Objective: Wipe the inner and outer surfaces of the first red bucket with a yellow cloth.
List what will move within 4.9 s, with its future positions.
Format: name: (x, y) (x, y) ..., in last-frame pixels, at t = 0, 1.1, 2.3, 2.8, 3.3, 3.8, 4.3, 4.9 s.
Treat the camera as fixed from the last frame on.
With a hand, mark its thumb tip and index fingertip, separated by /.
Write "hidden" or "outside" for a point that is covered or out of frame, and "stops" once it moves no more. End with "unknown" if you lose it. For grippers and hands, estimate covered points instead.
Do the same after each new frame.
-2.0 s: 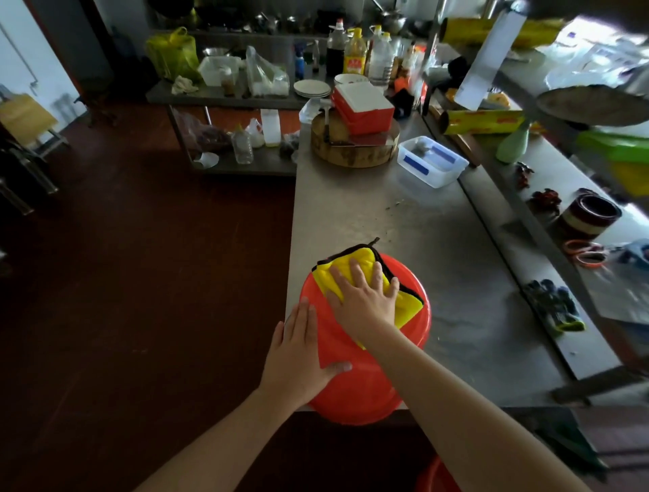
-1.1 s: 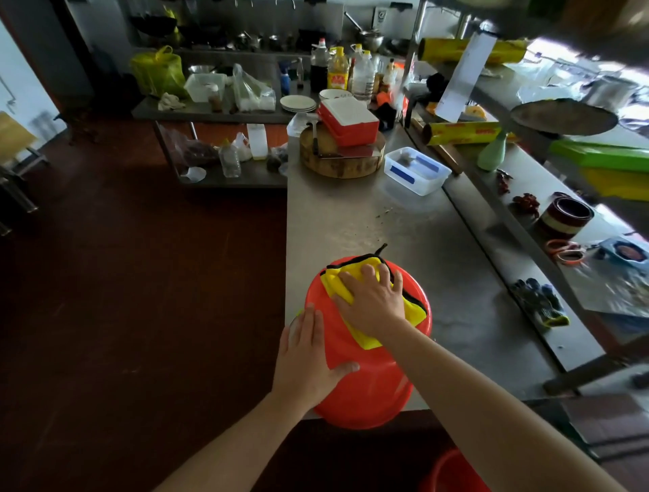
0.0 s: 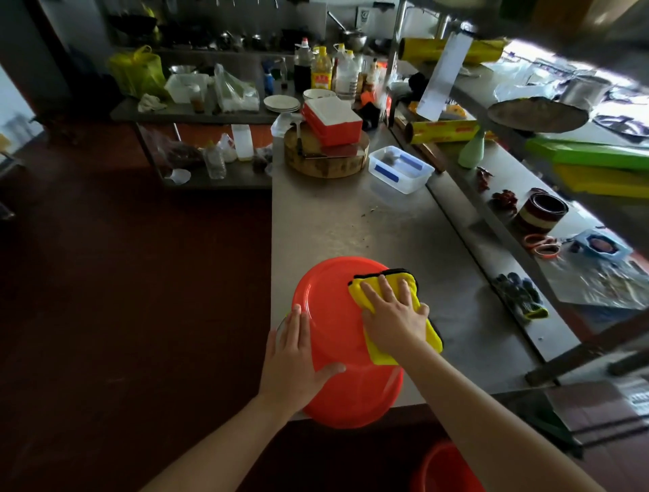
yellow cloth with black trim: (396, 314) (368, 348) (361, 312) (376, 337) (361, 300) (383, 341) (367, 298) (390, 343)
right hand: (364, 308)/(366, 282) (329, 348)/(324, 316) (335, 309)/(321, 280) (342, 350)/(334, 308) (337, 301)/(323, 271) (354, 348)/(340, 312) (340, 294)/(330, 268) (359, 345)/(350, 315)

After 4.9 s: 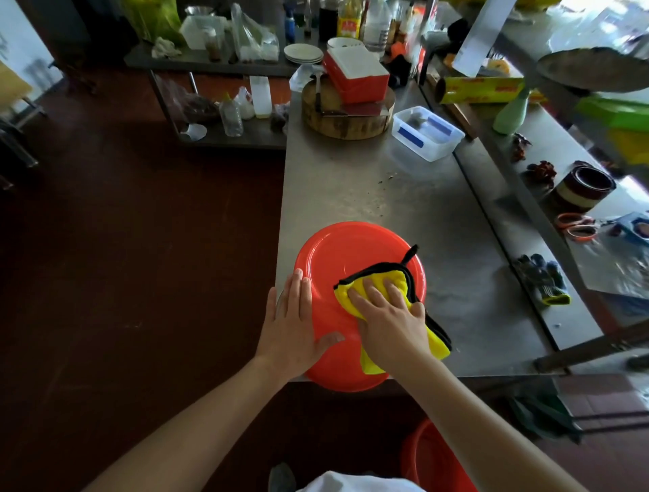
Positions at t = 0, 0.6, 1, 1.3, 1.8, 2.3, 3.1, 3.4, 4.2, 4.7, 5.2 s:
yellow cloth with black trim: (391, 317) (386, 258) (405, 316) (407, 283) (418, 285) (390, 333) (361, 259) (393, 253) (355, 247) (378, 234) (424, 263)
right hand: (359, 317)/(352, 284) (365, 255)/(353, 230) (380, 312)/(369, 281) (386, 275)/(371, 248) (404, 282)/(388, 258) (371, 333)/(357, 302) (338, 254)/(329, 236) (374, 250)/(363, 230) (339, 248)/(322, 220) (358, 224)/(347, 216) (412, 259)/(396, 237)

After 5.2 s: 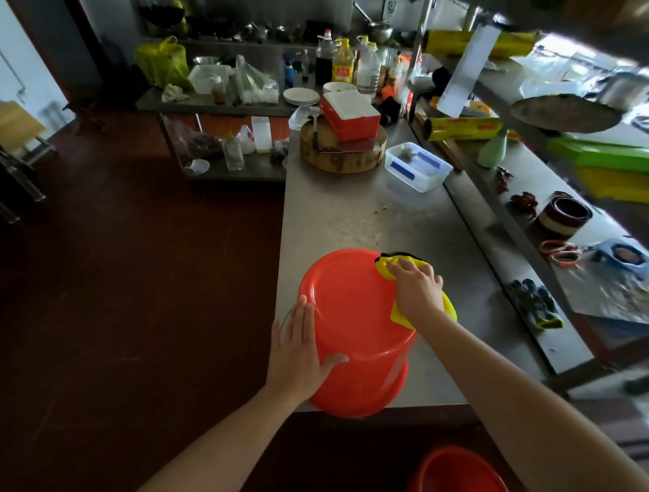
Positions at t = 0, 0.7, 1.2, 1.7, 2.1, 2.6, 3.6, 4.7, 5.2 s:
yellow cloth with black trim: (417, 290) (404, 351) (374, 353) (344, 310) (351, 274) (399, 273) (407, 291) (512, 351) (473, 363)
left hand: (348, 353)/(307, 302) (346, 357)/(307, 301) (313, 335)/(298, 296) (300, 336)/(309, 301) (306, 337)/(311, 299) (311, 339)/(312, 304) (410, 336)/(411, 316) (512, 327)/(517, 321) (462, 312)/(472, 303)
right hand: (405, 286)/(389, 265) (396, 363)/(378, 328) (356, 378)/(333, 343) (318, 310)/(305, 290) (326, 274)/(316, 259) (385, 266)/(373, 254) (421, 352)/(425, 314) (565, 347)/(557, 337) (474, 352)/(470, 347)

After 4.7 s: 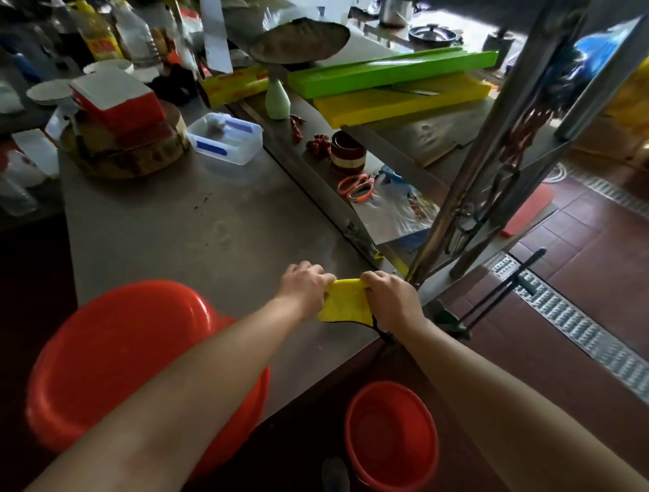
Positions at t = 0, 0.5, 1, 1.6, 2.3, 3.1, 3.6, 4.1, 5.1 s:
yellow cloth with black trim: (348, 302) (329, 328) stops
red plastic bucket: (147, 375) (147, 375) (147, 375) (155, 401) (157, 422) (184, 415) (190, 408) (216, 464) outside
left hand: (325, 289)/(331, 278) (286, 292)/(297, 274) (206, 273)/(205, 252) (112, 387)/(40, 334) (96, 487)/(63, 436) (124, 392)/(76, 352) (135, 366)/(107, 321) (170, 459)/(133, 389) outside
right hand: (371, 288)/(364, 279) (310, 327)/(310, 320) (227, 276)/(234, 281) (150, 377)/(151, 293) (152, 420)/(169, 364) (164, 375)/(159, 327) (123, 286)/(164, 250) (208, 293)/(232, 283) outside

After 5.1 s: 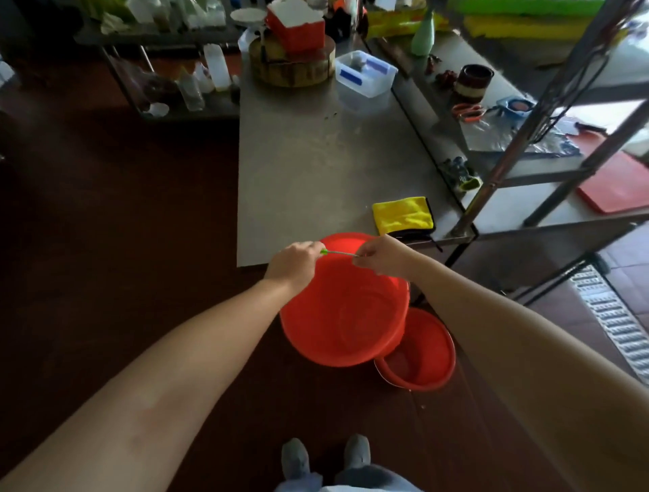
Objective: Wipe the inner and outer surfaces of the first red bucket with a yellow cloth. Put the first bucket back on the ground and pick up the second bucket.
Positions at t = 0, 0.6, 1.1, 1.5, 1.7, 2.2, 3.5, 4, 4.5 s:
red plastic bucket: (345, 301) (325, 348) (323, 348) (324, 345) (323, 346) (324, 346) (324, 337) stops
left hand: (317, 253)/(321, 251) (286, 312)/(291, 318) (297, 336)/(305, 332) (301, 333)/(308, 327) (304, 335)/(311, 327) (315, 355)/(318, 345) (403, 372)/(404, 355) (408, 388)/(411, 372) (406, 386)/(406, 379)
right hand: (353, 264)/(360, 269) (342, 311)/(335, 315) (344, 328)/(340, 332) (345, 326)/(339, 329) (347, 329)/(339, 330) (349, 342)/(348, 349) (437, 384)/(433, 363) (436, 390)/(429, 372) (438, 384)/(433, 386)

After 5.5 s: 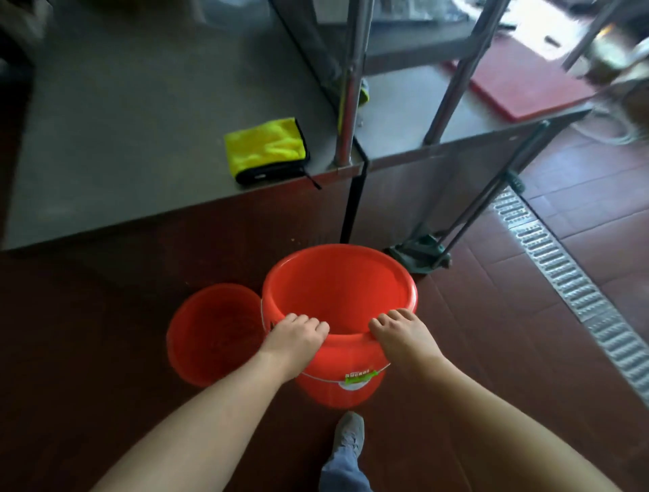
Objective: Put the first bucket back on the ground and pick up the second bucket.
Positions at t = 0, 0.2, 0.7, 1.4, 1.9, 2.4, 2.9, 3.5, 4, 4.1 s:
red plastic bucket: (340, 320) (326, 314) (171, 180) (5, 49) (47, 83) (39, 83) stops
left hand: (306, 334)/(318, 331) (279, 327)/(298, 318) outside outside outside outside (162, 35)/(170, 18) (243, 131)/(242, 124) (243, 151)/(246, 138) (243, 152)/(245, 143)
right hand: (383, 336)/(376, 329) (376, 328)/(368, 316) (199, 141)/(191, 121) (17, 13)/(13, 10) (74, 100)/(64, 90) (63, 74)/(60, 16) (225, 43)/(228, 4) (271, 127)/(266, 103) (276, 151)/(263, 121) (278, 151)/(264, 122)

